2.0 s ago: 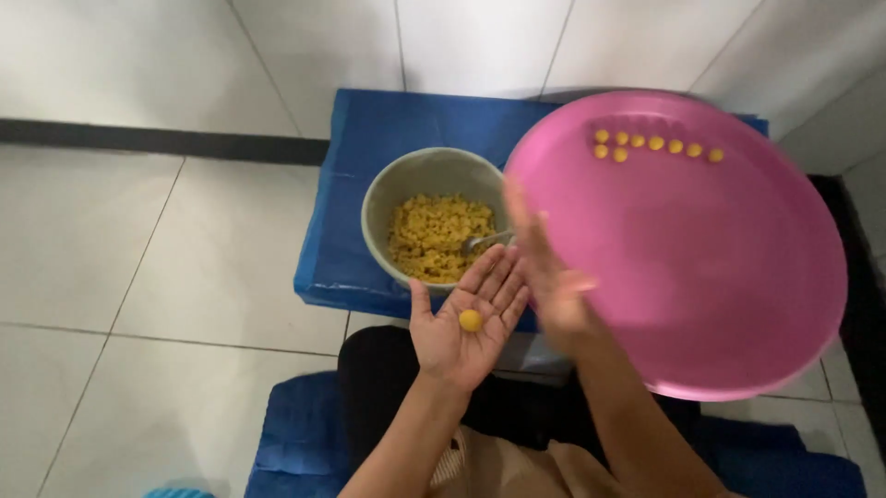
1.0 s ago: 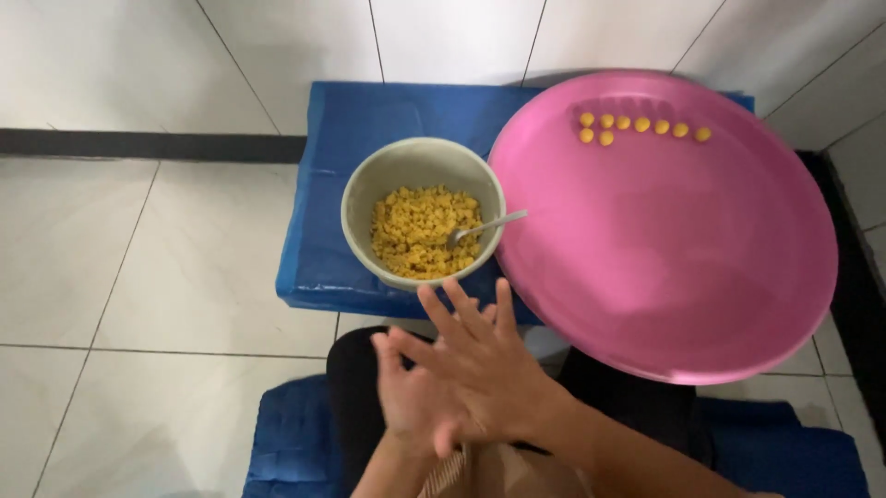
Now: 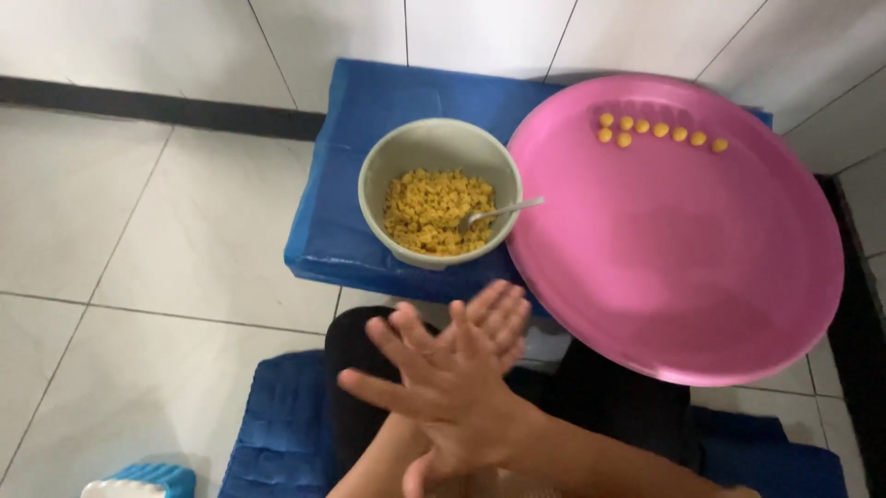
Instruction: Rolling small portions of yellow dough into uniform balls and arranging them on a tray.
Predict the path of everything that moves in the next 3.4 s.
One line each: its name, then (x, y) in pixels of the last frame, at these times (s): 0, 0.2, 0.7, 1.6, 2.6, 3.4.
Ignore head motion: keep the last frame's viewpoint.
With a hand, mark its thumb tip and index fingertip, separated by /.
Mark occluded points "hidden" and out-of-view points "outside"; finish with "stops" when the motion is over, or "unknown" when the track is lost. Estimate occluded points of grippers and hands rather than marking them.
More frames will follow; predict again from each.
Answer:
left hand: (387, 338)/(461, 300) (398, 301)/(494, 278) (400, 270)/(492, 253) (428, 295)/(500, 275) (436, 265)/(520, 231) (475, 345)/(460, 247)
right hand: outside/(356, 366) (421, 419)/(390, 295) (570, 325)/(498, 210) (433, 438)/(409, 318) (480, 419)/(454, 285) (542, 371)/(486, 227)

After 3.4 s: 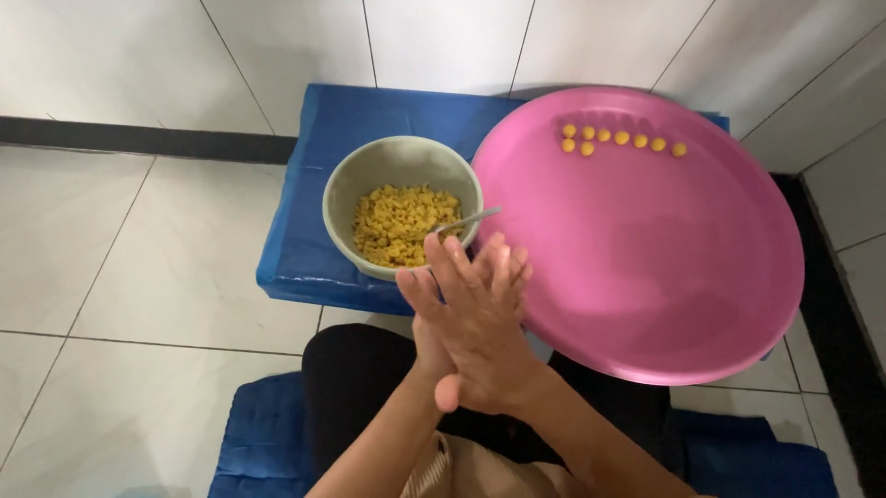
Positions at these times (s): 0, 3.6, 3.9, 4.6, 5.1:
metal spoon: (464, 221) hidden hidden (434, 227) (412, 230)
right hand: (491, 375)/(441, 239) (595, 165)/(608, 151) (645, 125)/(576, 137) (455, 228)/(453, 226) (432, 233)/(440, 238)

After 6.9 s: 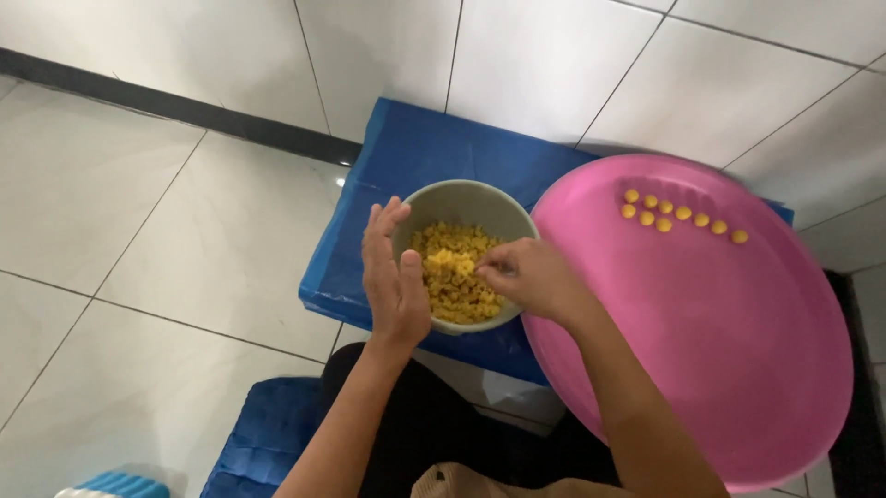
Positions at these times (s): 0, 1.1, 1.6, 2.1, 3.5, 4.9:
metal spoon: (473, 267) (474, 261) (493, 260) (496, 259) (460, 264) (466, 255)
small yellow dough ball: (446, 261) (451, 248) (438, 245) (445, 245) (435, 239) (450, 237)
left hand: (401, 245)/(406, 204) (431, 198)/(465, 197) (400, 198)/(440, 187) (400, 210)/(449, 189) (398, 204)/(453, 203) (409, 204)/(461, 177)
right hand: (480, 273)/(476, 272) (497, 276)/(482, 266) (518, 276)/(503, 266) (513, 267)/(498, 255) (472, 271)/(470, 264) (488, 283)/(471, 273)

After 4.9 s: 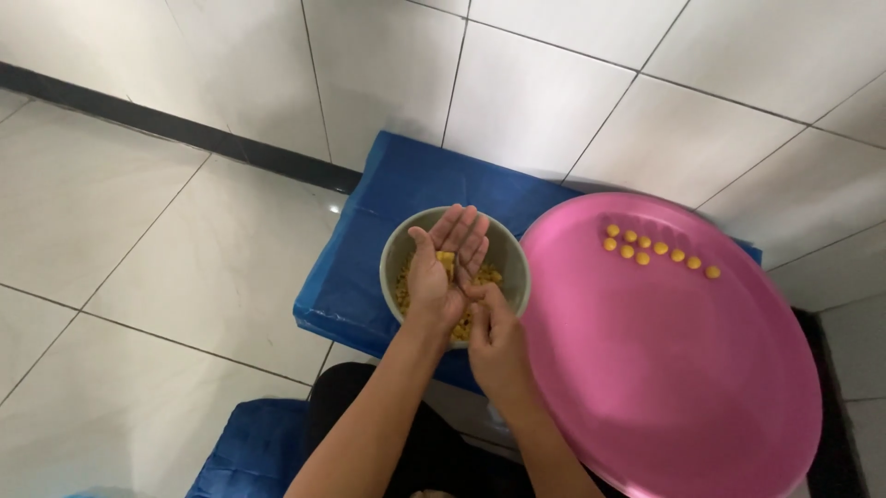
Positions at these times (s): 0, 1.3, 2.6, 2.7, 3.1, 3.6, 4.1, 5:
metal spoon: (461, 278) (464, 287) (470, 278) (462, 277) (464, 277) (479, 275) (494, 287) hidden
left hand: (409, 228)/(458, 206) (409, 222)/(476, 223) (413, 220)/(469, 206) (411, 220)/(470, 208) (406, 215)/(458, 207) (426, 223)/(477, 225) (408, 227)/(442, 215) (421, 235)/(478, 228)
right hand: (481, 306)/(465, 296) (491, 298)/(474, 290) (490, 295)/(470, 280) (482, 296)/(460, 282) (495, 292)/(476, 279) (509, 273)/(492, 281) (507, 290)/(504, 286) (452, 276)/(454, 279)

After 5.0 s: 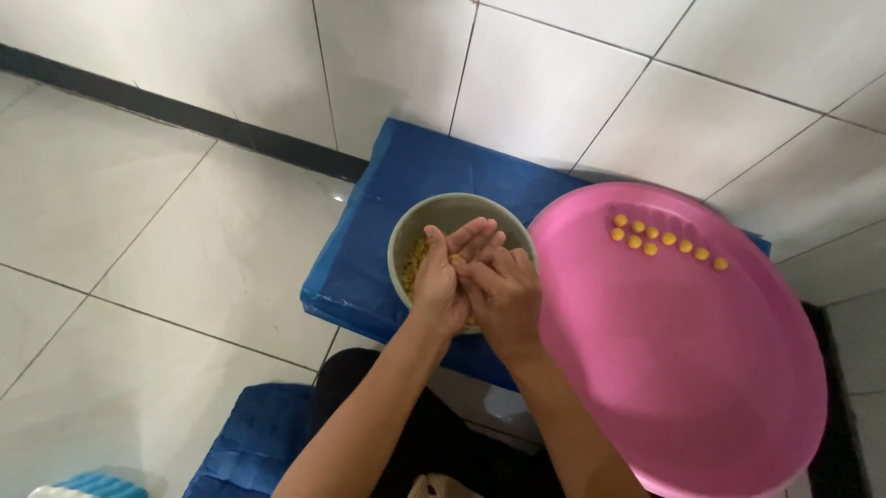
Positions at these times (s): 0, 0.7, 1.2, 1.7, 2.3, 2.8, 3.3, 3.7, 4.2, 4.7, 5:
small yellow dough ball: (455, 260) (457, 265) (457, 268) (452, 266) (435, 264) (435, 261) (447, 266) (447, 263) (455, 258) (458, 260) (460, 264)
left hand: (426, 227)/(483, 220) (424, 230)/(479, 222) (410, 225)/(465, 210) (424, 218)/(462, 200) (406, 221)/(432, 207) (419, 218)/(436, 201) (446, 224)/(448, 191) (444, 222)/(452, 195) (438, 211)/(465, 194) (408, 216)/(472, 207) (406, 220)/(473, 213)
right hand: (456, 267)/(458, 271) (444, 271)/(446, 274) (463, 276)/(459, 251) (451, 276)/(447, 245) (485, 253)/(487, 250) (482, 254)/(494, 251) (461, 273)/(459, 264) (452, 266)/(459, 270) (469, 258)/(468, 248) (466, 268)/(451, 233) (447, 265)/(442, 254)

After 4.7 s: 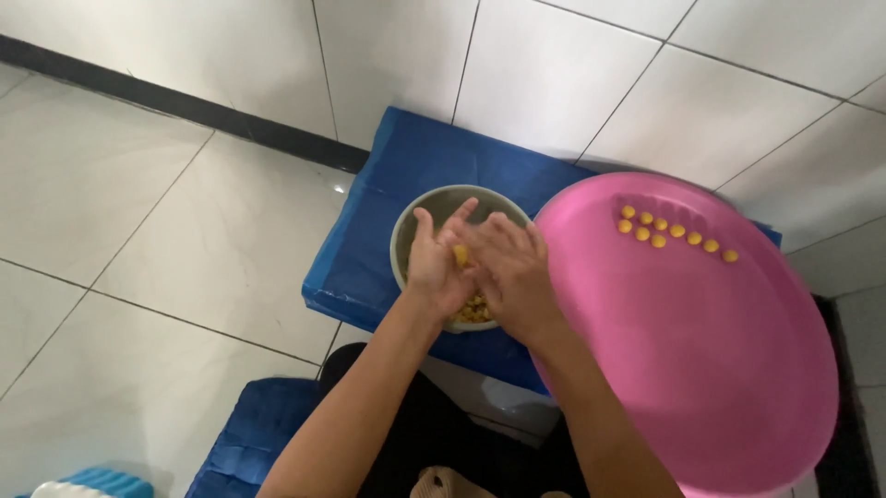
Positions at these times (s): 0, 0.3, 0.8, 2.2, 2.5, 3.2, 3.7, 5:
left hand: (409, 208)/(475, 199) (407, 213)/(476, 205) (428, 208)/(485, 201) (424, 225)/(471, 186) (425, 209)/(506, 211) (393, 224)/(435, 183) (409, 213)/(472, 195) (436, 219)/(459, 198)
right hand: (469, 263)/(454, 227) (449, 260)/(444, 249) (485, 235)/(478, 180) (491, 230)/(478, 152) (461, 215)/(456, 148) (422, 298)/(411, 191) (509, 218)/(506, 198) (469, 244)/(456, 179)

